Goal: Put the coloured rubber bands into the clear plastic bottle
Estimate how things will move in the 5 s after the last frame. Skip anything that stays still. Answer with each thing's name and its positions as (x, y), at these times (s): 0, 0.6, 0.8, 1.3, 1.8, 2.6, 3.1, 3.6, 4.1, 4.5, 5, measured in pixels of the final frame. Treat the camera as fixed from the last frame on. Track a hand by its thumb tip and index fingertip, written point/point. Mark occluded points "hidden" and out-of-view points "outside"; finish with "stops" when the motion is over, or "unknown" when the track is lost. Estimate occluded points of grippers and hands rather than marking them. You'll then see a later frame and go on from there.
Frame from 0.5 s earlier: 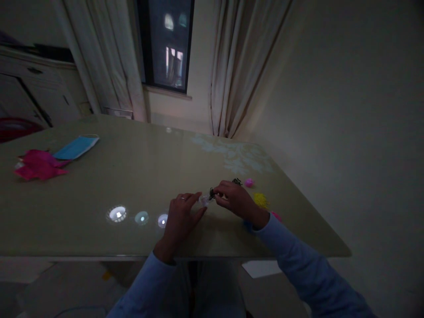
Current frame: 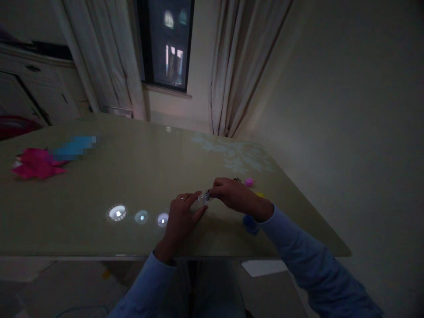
clear plastic bottle: (200, 202) (200, 203) (201, 201) (223, 210) (230, 223) stops
bunch of black rubber bands: (208, 194) (192, 211) (193, 210) (215, 215) (222, 230) (226, 227) (228, 230) stops
bunch of black rubber bands: hidden hidden hidden hidden (235, 186) (235, 185) (237, 183) (234, 182) (229, 178) (232, 182) (232, 179)
left hand: (203, 205)/(201, 192) (206, 206)/(202, 193) (207, 206)/(201, 193) (227, 220)/(217, 191) (229, 187)/(231, 183) (230, 189)/(234, 189) (234, 187)/(235, 190) (234, 183)/(235, 184) (230, 178)/(226, 182) (231, 181)/(230, 182) (232, 177)/(230, 181)
right hand: (213, 194)/(208, 198) (212, 193)/(212, 196) (213, 195)/(213, 189) (227, 209)/(228, 198) (231, 221)/(232, 214) (231, 217)/(230, 209) (232, 216)/(230, 208) (232, 215)/(230, 207) stops

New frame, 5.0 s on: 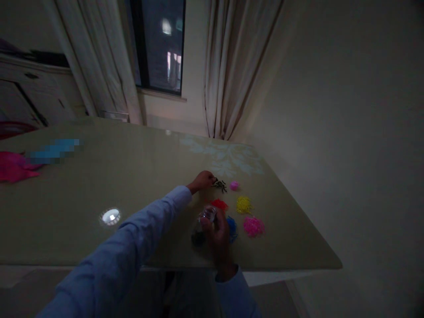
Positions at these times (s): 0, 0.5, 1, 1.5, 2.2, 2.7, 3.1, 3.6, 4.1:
clear plastic bottle: (203, 226) (204, 218) (187, 212) (182, 211) (181, 212) (183, 216) (186, 218) (188, 219) (188, 212)
bunch of black rubber bands: (215, 182) (198, 183) (177, 193) (173, 199) (176, 204) (179, 207) (182, 207) hidden hidden
left hand: (216, 179)/(214, 184) (198, 180)/(197, 186) (177, 190)/(179, 193) (174, 197)/(175, 200) unknown
right hand: (202, 217)/(203, 211) (198, 211)/(202, 205) (176, 211)/(184, 201) (170, 213)/(177, 203) (168, 214)/(177, 202) (174, 213)/(181, 202) (180, 211)/(184, 202) (183, 212)/(187, 204) (189, 210)/(191, 197)

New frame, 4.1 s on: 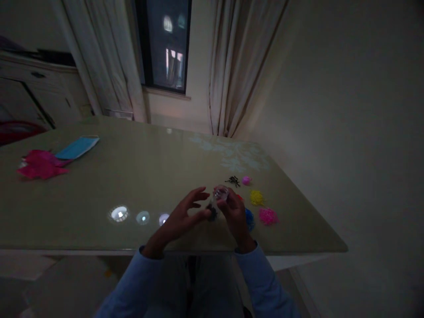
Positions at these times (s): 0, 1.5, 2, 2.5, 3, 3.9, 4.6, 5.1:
clear plastic bottle: (216, 203) (189, 200) (190, 200) (189, 201) (191, 201) (192, 200) (194, 203) (193, 204)
bunch of black rubber bands: (234, 180) (235, 181) (233, 182) (232, 181) (233, 180) (235, 177) (204, 182) (202, 184)
left hand: (209, 207)/(208, 188) (193, 211)/(187, 200) (194, 211)/(187, 200) (193, 211)/(186, 200) (194, 212)/(188, 200) (194, 212)/(190, 199) stops
right hand: (219, 201)/(216, 190) (239, 181)/(232, 177) (235, 182)/(233, 182) (234, 181)/(234, 183) (235, 180)/(235, 181) (234, 178)/(232, 179) (206, 182)/(205, 183) (204, 187)/(203, 188)

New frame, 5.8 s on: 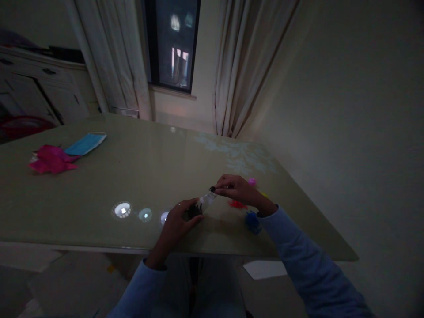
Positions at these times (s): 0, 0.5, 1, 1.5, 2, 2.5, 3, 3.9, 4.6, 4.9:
clear plastic bottle: (201, 204) (202, 203) (204, 202) (225, 207) (227, 211) (224, 218) stops
bunch of black rubber bands: (213, 189) (198, 208) hidden hidden hidden hidden hidden hidden hidden hidden
left hand: (200, 215)/(198, 200) (200, 215)/(198, 199) (203, 218)/(201, 201) (208, 178)/(204, 173) (227, 177)/(226, 171) (227, 181)/(229, 183) (234, 182)/(234, 185) (237, 183)/(237, 184) stops
right hand: (214, 192)/(212, 192) (217, 190)/(217, 189) (205, 209)/(207, 197) (234, 206)/(231, 199) (232, 209)/(229, 202) (230, 217)/(225, 211) stops

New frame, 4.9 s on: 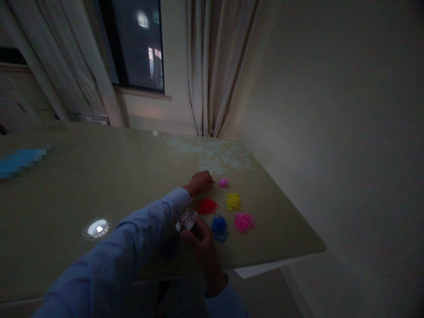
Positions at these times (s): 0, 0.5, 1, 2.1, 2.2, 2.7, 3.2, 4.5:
clear plastic bottle: (180, 232) (180, 234) (179, 233) (170, 227) (167, 227) (161, 228) (159, 231) (138, 223)
bunch of black rubber bands: (213, 182) hidden hidden (163, 199) (160, 204) (151, 216) hidden hidden
left hand: (211, 183)/(210, 185) (209, 182)/(214, 178) (211, 181)/(212, 182) (165, 200)/(166, 203) (160, 204)/(162, 207) (153, 214)/(157, 215) (149, 213)/(156, 213) (141, 233)/(145, 215)
right hand: (182, 232)/(182, 223) (182, 233)/(182, 226) (181, 233)/(182, 226) (165, 226)/(172, 216) (161, 228)/(169, 217) (152, 233)/(163, 219) (153, 233)/(162, 219) (209, 208)/(211, 199)

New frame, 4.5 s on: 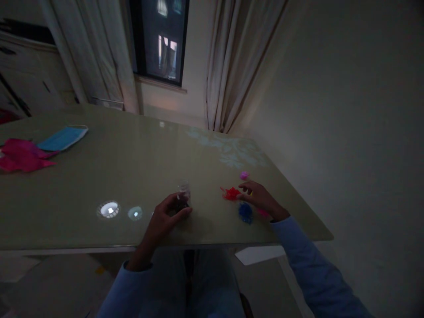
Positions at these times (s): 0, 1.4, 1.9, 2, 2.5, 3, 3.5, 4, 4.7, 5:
bunch of red rubber bands: (232, 193) (232, 193) (232, 192) (232, 192) (234, 187) (214, 184) (198, 188) (196, 190) (194, 192) (195, 196)
right hand: (237, 195)/(237, 188) (235, 191)/(235, 193) (235, 190)/(234, 192) (235, 190)/(234, 191) (237, 184)/(237, 188) (217, 185)/(217, 187) (201, 188)/(201, 190) (197, 190)/(195, 192) (195, 189)/(196, 190) (198, 183)/(199, 187)

